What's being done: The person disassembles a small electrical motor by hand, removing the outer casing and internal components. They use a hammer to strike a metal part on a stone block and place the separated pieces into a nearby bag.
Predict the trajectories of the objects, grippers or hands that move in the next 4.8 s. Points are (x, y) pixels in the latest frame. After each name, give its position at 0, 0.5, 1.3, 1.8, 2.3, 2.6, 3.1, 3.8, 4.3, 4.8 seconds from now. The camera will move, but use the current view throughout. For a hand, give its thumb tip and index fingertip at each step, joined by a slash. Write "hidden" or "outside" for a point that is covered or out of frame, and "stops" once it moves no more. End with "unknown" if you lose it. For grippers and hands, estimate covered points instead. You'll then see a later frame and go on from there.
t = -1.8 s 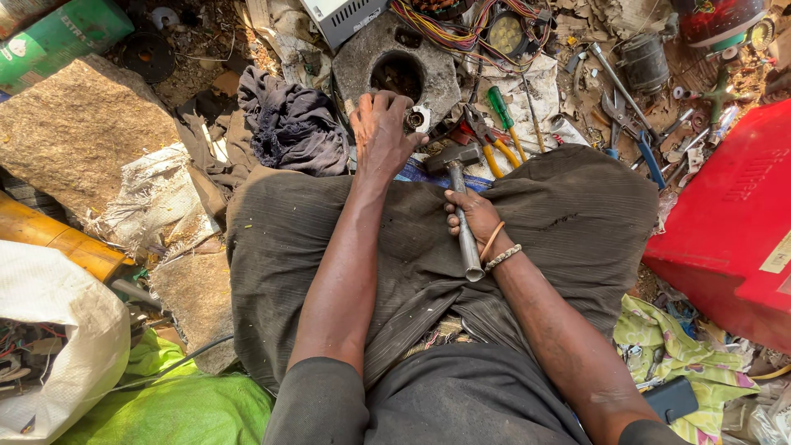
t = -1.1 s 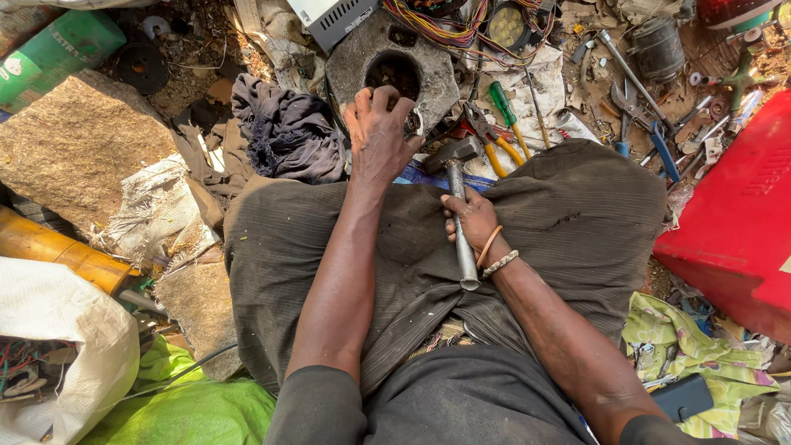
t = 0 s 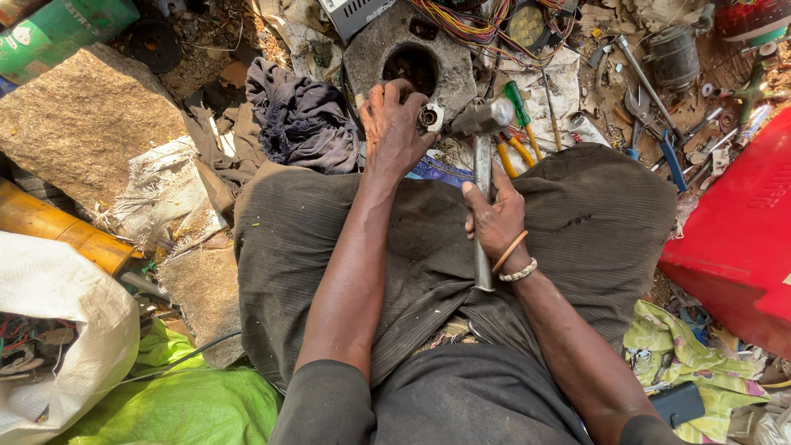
steel-handled hammer: (483, 179) (460, 213) stops
small silver ring-shaped motor part: (430, 117) (445, 114) (445, 114) (445, 114) (445, 114) (442, 115) (439, 24) (430, 17) (422, 10) (422, 10)
dark purple-grey cloth: (302, 120) (300, 115) (134, 174) stops
thick steel chisel: hidden hidden hidden (342, 111) (448, 179) (519, 125) (516, 62) (438, 2) (479, 8) (481, 5)
grey power supply box: (356, 11) (356, 11) (356, 11) (356, 11) (356, 11) (356, 11) (356, 11) outside outside outside
left hand: (441, 141)/(424, 98) (261, 122)/(256, 104) (316, 102)/(307, 102) (349, 101)/(332, 115) (426, 145)/(416, 136) (446, 135)/(442, 98) (438, 46)/(435, 7) outside outside outside
right hand: (466, 190)/(478, 163) (450, 202)/(451, 199) (454, 191)/(458, 179) (456, 183)/(446, 180) (470, 145)/(453, 140) (508, 130)/(520, 111) (510, 55)/(543, 25) (427, 1)/outside (470, 24)/outside (478, 17)/outside

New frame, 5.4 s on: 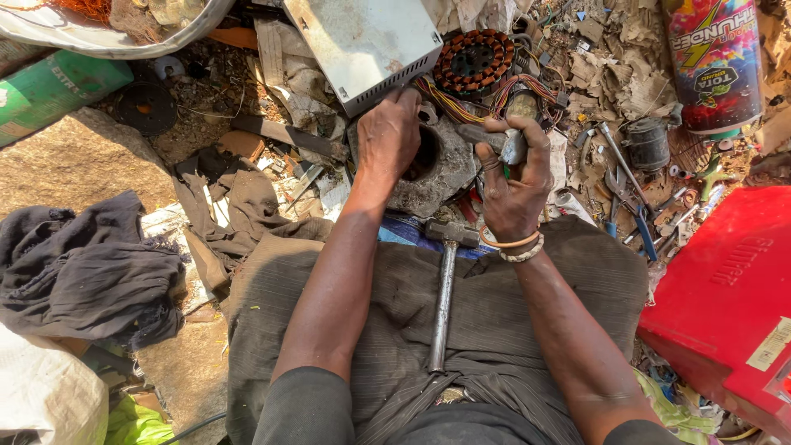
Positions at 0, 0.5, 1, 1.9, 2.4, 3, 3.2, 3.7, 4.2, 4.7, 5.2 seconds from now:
steel-handled hammer: (445, 287) (445, 287) (445, 287) (446, 279) (547, 220) (498, 118) (525, 103) (503, 272) (456, 288) stops
small silver ring-shaped motor part: (426, 114) (421, 104) (414, 106) hidden hidden hidden hidden (418, 119) (428, 108) (427, 102) (471, 228)
thick steel chisel: (492, 140) (496, 134) (434, 106) (445, 94) (445, 109) (427, 101) (414, 95) (405, 152) (331, 229) stops
left hand: (410, 100)/(413, 105) (413, 107)/(406, 110) (407, 116)/(402, 117) (437, 97)/(424, 74) (440, 105)/(431, 85) (433, 103)/(431, 81) (428, 99)/(427, 80) (391, 150)/(383, 138) (429, 130)/(425, 90) (435, 125)/(425, 94) (484, 251)/(455, 214)
right hand: (477, 146)/(510, 115) (477, 145)/(510, 119) (437, 113)/(461, 79) (434, 288)/(466, 253) (515, 257)/(564, 211) (489, 150)/(523, 77) (495, 143)/(537, 57) (488, 258)/(488, 239) (478, 261)/(483, 242) (492, 244)/(496, 224) (480, 243)/(476, 203)

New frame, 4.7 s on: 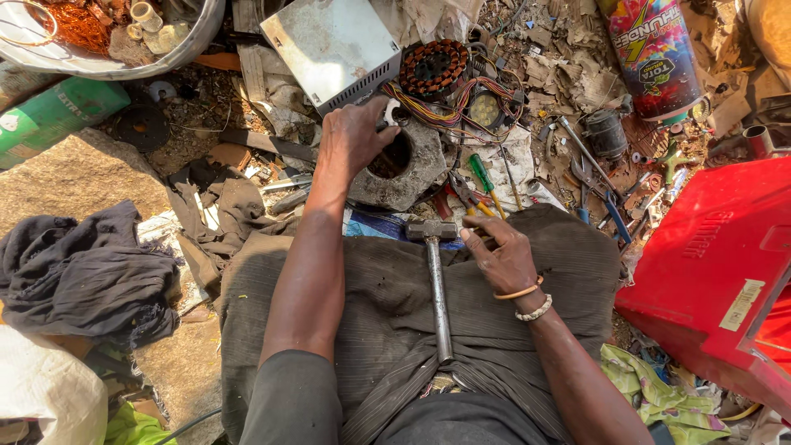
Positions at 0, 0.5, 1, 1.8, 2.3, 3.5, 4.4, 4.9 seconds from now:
small silver ring-shaped motor part: (392, 112) (438, 217) (426, 241) hidden hidden hidden hidden hidden
left hand: (402, 133)/(391, 106) (451, 238)/(423, 207) (409, 225)/(393, 177) (289, 129)/(308, 108) (323, 107)/(324, 115) (297, 111)/(318, 121) (254, 104)/(297, 104) (242, 108)/(289, 108)
right hand: (462, 234)/(466, 217) (447, 230)/(442, 196) (439, 257)/(428, 229) (395, 259)/(397, 236) (433, 146)/(435, 123) (426, 135)/(415, 110) (402, 152)/(408, 150) (394, 155)/(406, 144)

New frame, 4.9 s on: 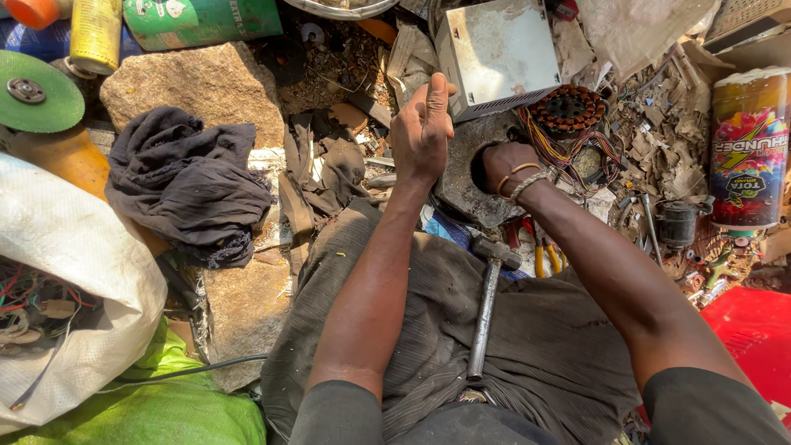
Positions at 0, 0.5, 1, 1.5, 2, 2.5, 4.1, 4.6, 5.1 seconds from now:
dark purple-grey cloth: (188, 185) (188, 185) (201, 163) (220, 178) stops
brown rag: (324, 176) (324, 176) (324, 176) (303, 157) (327, 148) (319, 133) (254, 241) stops
left hand: (430, 85)/(450, 101) (307, 103)/(345, 99) (306, 195)/(287, 180) (301, 210)/(297, 204) (368, 217)/(329, 147) (312, 139)/(328, 130) outside outside outside
right hand: (490, 178)/(503, 173) (185, 291)/(156, 194) (471, 213)/(485, 180) (340, 148)/(336, 129) (328, 151)/(329, 149) (459, 236)/(438, 217) (491, 269)/(477, 261) (481, 269)/(463, 261) (482, 274)/(474, 266)

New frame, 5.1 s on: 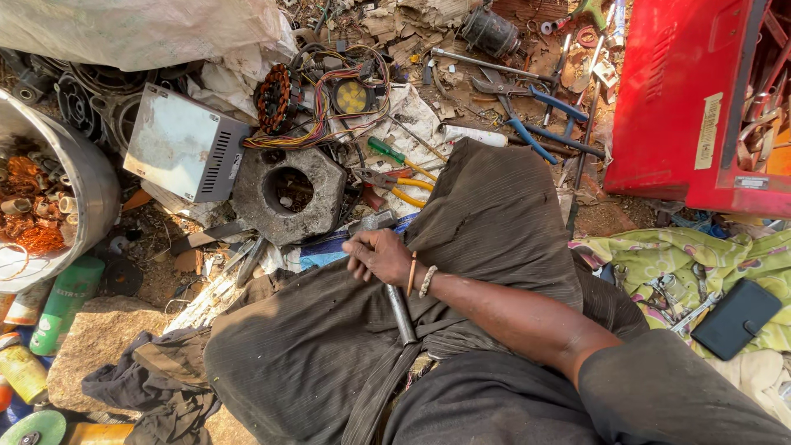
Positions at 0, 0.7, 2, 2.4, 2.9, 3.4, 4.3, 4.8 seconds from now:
steel-handled hammer: (393, 292) (393, 292) (386, 248) (316, 218) (320, 224) (312, 209) (337, 201) (321, 206)
white tube with red lettering: (475, 136) (361, 135) (289, 225) (287, 222) (285, 221) (282, 226) stops
left hand: outside (316, 224)/(334, 211) (291, 232)/(291, 228) (285, 228)/(286, 226) (287, 228)/(282, 225) (295, 239)/(288, 233) (304, 245)/(294, 240) (303, 246)/(296, 239)
right hand: (353, 248)/(347, 247) (365, 150)/(367, 129) (396, 261)/(387, 223) (345, 239)/(351, 230) (349, 239)/(355, 239) (328, 238)/(342, 229) (359, 221)/(380, 208) (342, 222)/(361, 212)

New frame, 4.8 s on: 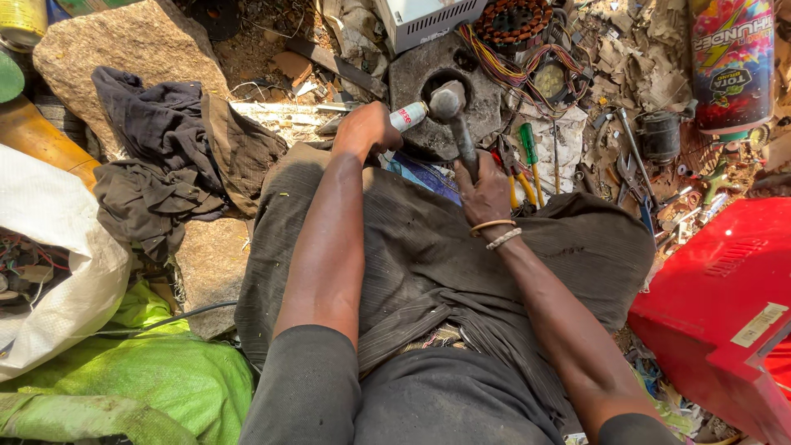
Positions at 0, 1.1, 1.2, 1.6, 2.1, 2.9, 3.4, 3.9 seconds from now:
steel-handled hammer: (461, 133) (469, 123) (447, 140) (491, 210) (462, 237) stops
white tube with red lettering: (404, 117) (404, 118) (406, 120) (405, 127) (431, 123) (526, 214) (542, 247) hidden
left hand: (391, 146)/(385, 134) (398, 150)/(392, 149) (400, 151)/(392, 149) (397, 161)/(383, 142) (435, 162)/(422, 134) (462, 159)/(449, 123) (420, 119)/(407, 93) (402, 107)/(383, 96)
right hand: (456, 161)/(470, 167) (455, 160)/(471, 153) (447, 160)/(460, 154) (485, 211)/(476, 218) (474, 199)/(488, 180) (512, 222)/(531, 205) (546, 251)/(567, 224) unknown

